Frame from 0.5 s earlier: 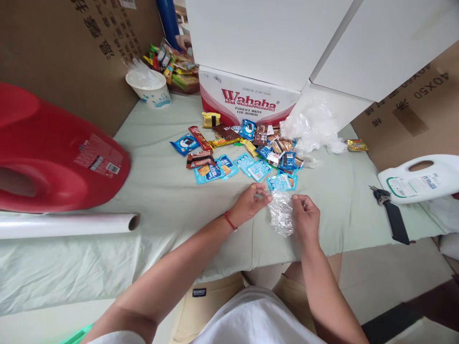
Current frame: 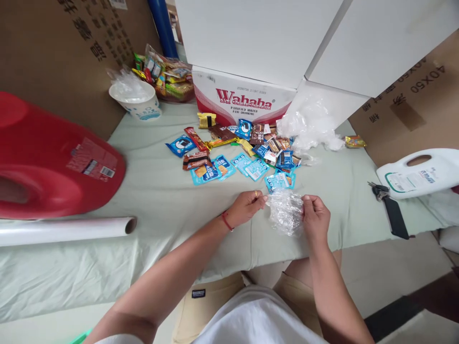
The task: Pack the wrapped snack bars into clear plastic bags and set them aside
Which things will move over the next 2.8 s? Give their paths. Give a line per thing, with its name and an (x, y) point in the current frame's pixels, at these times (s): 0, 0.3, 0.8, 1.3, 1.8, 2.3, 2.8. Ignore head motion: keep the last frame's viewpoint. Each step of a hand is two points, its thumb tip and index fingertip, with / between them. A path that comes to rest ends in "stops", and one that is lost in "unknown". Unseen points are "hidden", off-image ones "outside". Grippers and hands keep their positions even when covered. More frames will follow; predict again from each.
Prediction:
clear plastic bag: (285, 211) (294, 214) (266, 213) (286, 203) stops
white paper bowl with crumpled plastic: (137, 98) (137, 98) (137, 98) (139, 95) (197, 123) (291, 209) (293, 208)
left hand: (270, 197)/(262, 208) (252, 185)/(254, 190) (206, 191)/(200, 202) (158, 105)/(156, 103) (191, 145)/(193, 144) (284, 231)/(295, 226) (286, 228)/(292, 227)
right hand: (306, 196)/(303, 201) (325, 198)/(320, 204) (292, 186)/(293, 179) (299, 193)/(297, 190) (313, 192)/(312, 187) (283, 219)/(273, 201) (281, 211)/(272, 200)

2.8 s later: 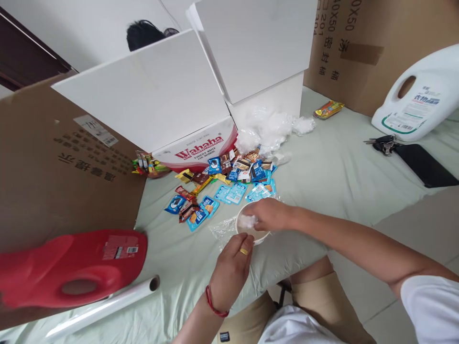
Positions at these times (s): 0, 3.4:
clear container of colorful snacks: (149, 165) (135, 200)
left hand: (250, 246)/(257, 241) (156, 225)/(155, 232)
right hand: (255, 226)/(245, 219) (323, 176)/(315, 172)

